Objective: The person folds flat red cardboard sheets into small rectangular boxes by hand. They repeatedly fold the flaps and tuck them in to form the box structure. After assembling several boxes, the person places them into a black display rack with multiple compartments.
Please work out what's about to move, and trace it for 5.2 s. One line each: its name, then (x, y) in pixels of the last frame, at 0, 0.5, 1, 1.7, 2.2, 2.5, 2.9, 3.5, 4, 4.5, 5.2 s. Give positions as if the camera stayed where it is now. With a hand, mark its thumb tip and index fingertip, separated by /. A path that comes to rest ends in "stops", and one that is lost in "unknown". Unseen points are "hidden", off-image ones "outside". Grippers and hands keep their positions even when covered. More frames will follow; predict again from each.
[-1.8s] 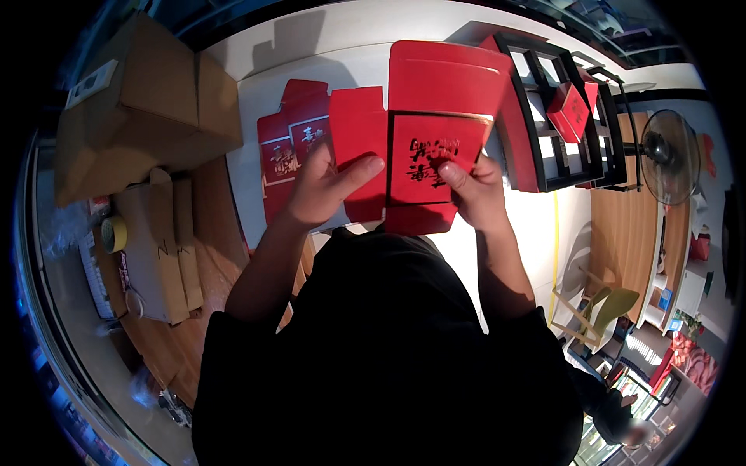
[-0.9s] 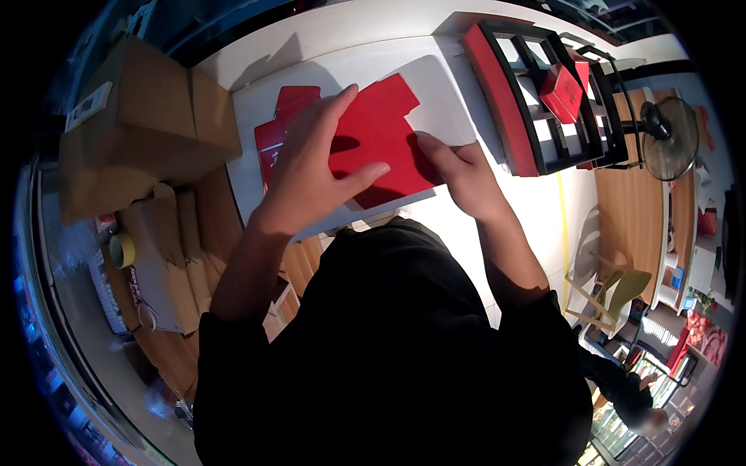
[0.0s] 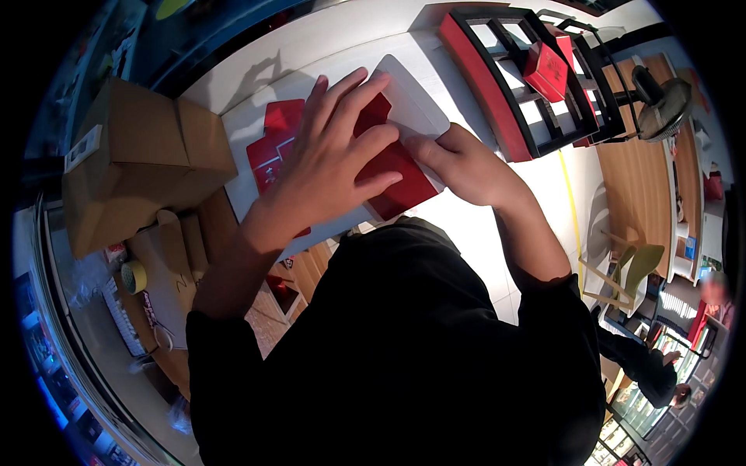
red cardboard box: (382, 146) (391, 138) (391, 143) (389, 147) (392, 150) (393, 152) (396, 150) (401, 157) (386, 152) (383, 144) (376, 155)
left hand: (391, 172)/(394, 128) (399, 203)/(378, 95) (390, 205)/(373, 98) (398, 223)/(372, 106) (399, 222)/(372, 109) (398, 224)/(375, 116) (406, 211)/(397, 131) (396, 185)/(391, 156) (385, 173)/(362, 139) (378, 161)/(364, 115) (369, 176)/(307, 102)
right hand: (411, 138)/(415, 165) (428, 127)/(426, 157) (427, 145)/(428, 159) (431, 145)/(432, 162) (431, 148)/(434, 166) (424, 152)/(435, 146) (432, 151)/(433, 147) (426, 142)/(427, 142) (412, 222)/(390, 94) (414, 168)/(394, 124) (403, 172)/(430, 87)

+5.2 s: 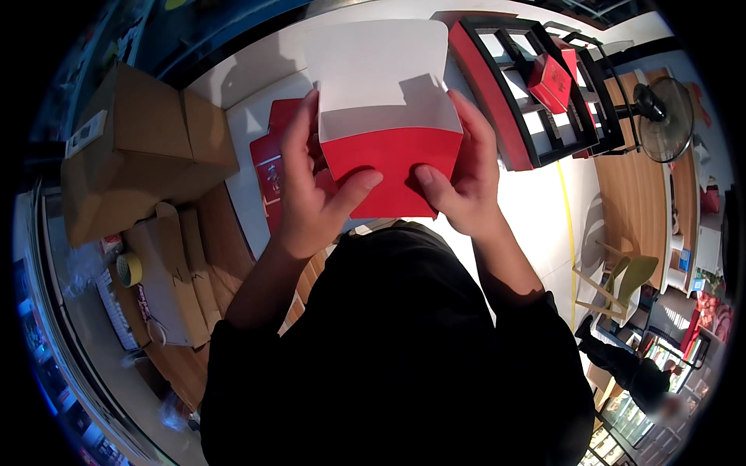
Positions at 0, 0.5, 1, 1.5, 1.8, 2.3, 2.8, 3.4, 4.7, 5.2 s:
red cardboard box: (388, 157) (381, 182) (379, 187) (377, 207) (377, 210) (369, 202) (368, 187) (365, 164) (351, 145) (310, 111)
left hand: (379, 178)/(323, 101) (368, 181)/(342, 135) (377, 191)/(320, 99) (373, 214)/(348, 152) (372, 216)/(350, 157) (361, 184)/(322, 126) (364, 191)/(352, 143) (374, 189)/(314, 101) (385, 189)/(310, 98) (241, 108)/(245, 92)
right hand: (413, 175)/(445, 95) (407, 197)/(418, 138) (407, 189)/(431, 89) (407, 209)/(412, 159) (404, 210)/(408, 160) (393, 173)/(402, 115) (395, 184)/(397, 148) (397, 167)/(399, 123) (360, 167)/(343, 101) (436, 139)/(445, 55)

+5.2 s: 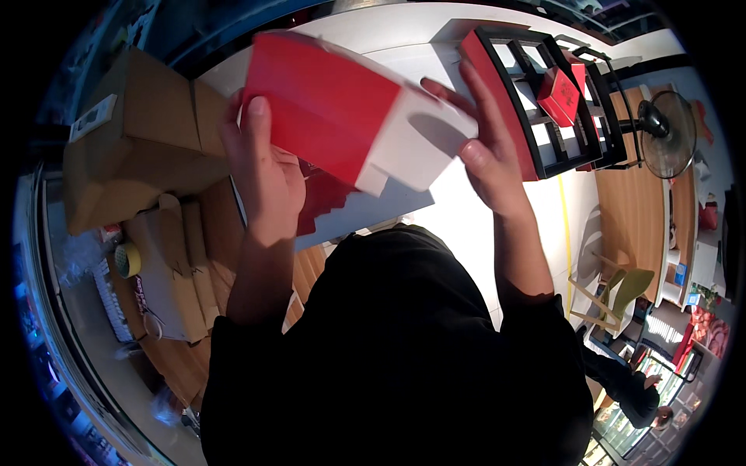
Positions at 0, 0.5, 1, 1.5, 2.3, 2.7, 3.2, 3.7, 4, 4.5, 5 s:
red cardboard box: (326, 111) (394, 129) (408, 179) (402, 193) (386, 181) (386, 177) (382, 135) (381, 141) (384, 143) (382, 143) (409, 168)
left hand: (258, 103)/(260, 87) (345, 153)/(311, 115) (382, 187)/(352, 124) (383, 184)/(362, 140) (365, 180)/(350, 128) (368, 166)/(353, 113) (412, 190)/(334, 96) (400, 191)/(347, 96) (400, 193)/(350, 99) (399, 191)/(353, 101) (369, 157)/(369, 118)
right hand: (454, 148)/(463, 64) (447, 130)/(455, 94) (422, 181)/(437, 112) (421, 183)/(429, 150) (405, 198)/(409, 141) (410, 172)/(404, 129) (429, 122)/(417, 93) (406, 149)/(394, 100) (407, 144)/(398, 100) (401, 150)/(391, 102) (406, 180)/(396, 124)

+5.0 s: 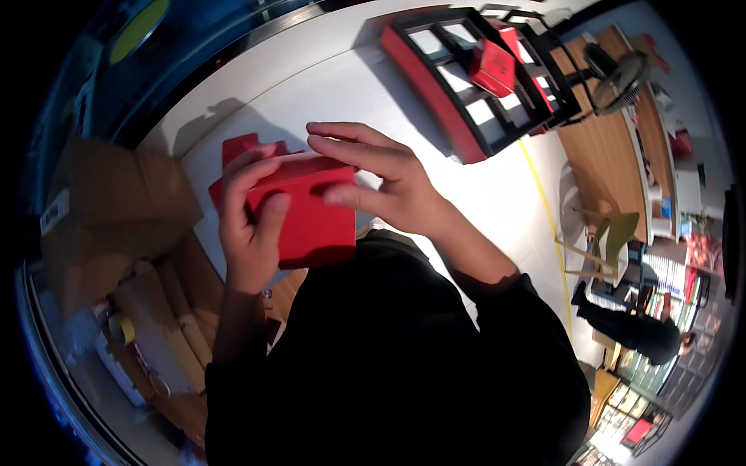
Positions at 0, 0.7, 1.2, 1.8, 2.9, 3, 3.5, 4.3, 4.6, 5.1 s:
red cardboard box: (305, 210) (461, 35) (447, 35) (452, 45) stops
red cardboard box: (239, 157) (239, 157) (239, 157) (249, 199) (176, 248) (186, 245) (196, 317) (266, 246) (243, 256) (232, 257)
left hand: (291, 194)/(281, 157) (275, 192)/(265, 166) (270, 232)/(255, 219) (249, 223)/(232, 218) (322, 225)/(252, 148) (262, 215)/(248, 166) (221, 193)/(225, 146) (317, 224)/(307, 188) (319, 214)/(301, 163) (302, 175)/(282, 141)
right hand: (329, 209)/(303, 158) (469, 53)/(467, 52) (450, 51)/(471, 30) (281, 196)/(290, 173) (320, 226)/(283, 190) (337, 196)/(294, 173) (386, 170)/(371, 156) (345, 237)/(315, 144) (343, 225)/(314, 161) (323, 204)/(341, 123)

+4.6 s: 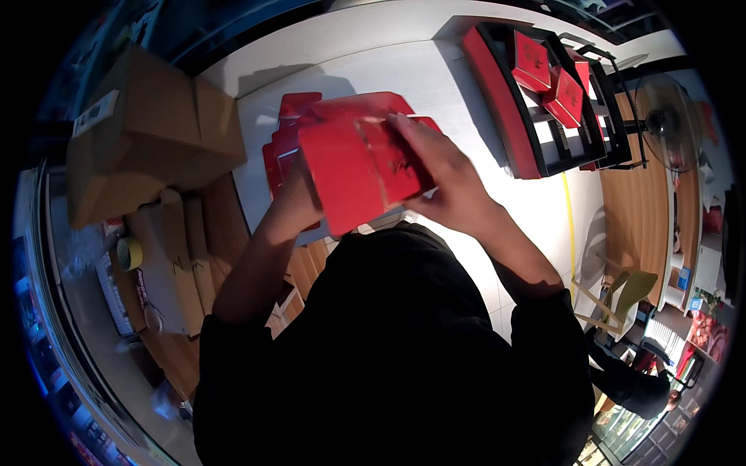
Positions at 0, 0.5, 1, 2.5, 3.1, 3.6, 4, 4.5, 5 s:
red cardboard box: (373, 161) (388, 151) (438, 142) (402, 176) (396, 175) (397, 193) (394, 186) stops
left hand: (379, 181)/(373, 127) (372, 139)/(359, 101) (382, 158)/(379, 114) (382, 203)/(356, 120) (361, 170)/(328, 107) (375, 215)/(357, 141) (371, 192)/(368, 136) (387, 190)/(360, 99) (371, 166)/(376, 116)
right hand: (398, 199)/(393, 126) (386, 172)/(428, 97) (459, 175)/(434, 128) (437, 196)/(455, 135) (439, 189)/(469, 99) (438, 206)/(454, 161) (427, 215)/(444, 156) (446, 151)/(434, 118) (448, 170)/(427, 138)

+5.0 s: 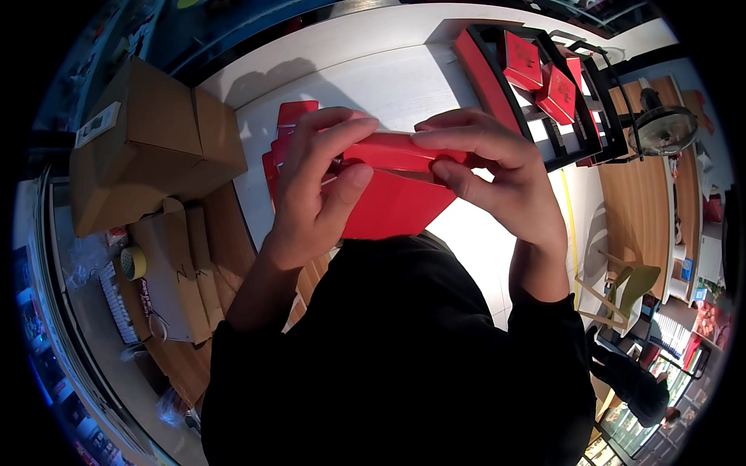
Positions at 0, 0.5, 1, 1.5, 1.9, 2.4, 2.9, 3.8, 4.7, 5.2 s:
red cardboard box: (394, 186) (385, 189) (387, 204) (392, 201) (315, 92) (381, 160) (393, 191) (384, 184) (382, 184) (387, 198)
left hand: (368, 169)/(371, 121) (351, 155)/(362, 130) (344, 159)/(382, 134) (364, 179)/(371, 153) (276, 112)/(270, 81) (354, 168)/(305, 104) (369, 183)/(366, 155) (375, 187)/(357, 133) (373, 185)/(348, 131) (386, 217)/(374, 148)
right hand: (442, 169)/(420, 140) (428, 184)/(406, 147) (436, 187)/(414, 158) (423, 206)/(412, 156) (502, 140)/(511, 60) (403, 190)/(445, 84) (421, 194)/(421, 160) (416, 173)/(393, 136) (411, 199)/(411, 129) (417, 235)/(410, 159)

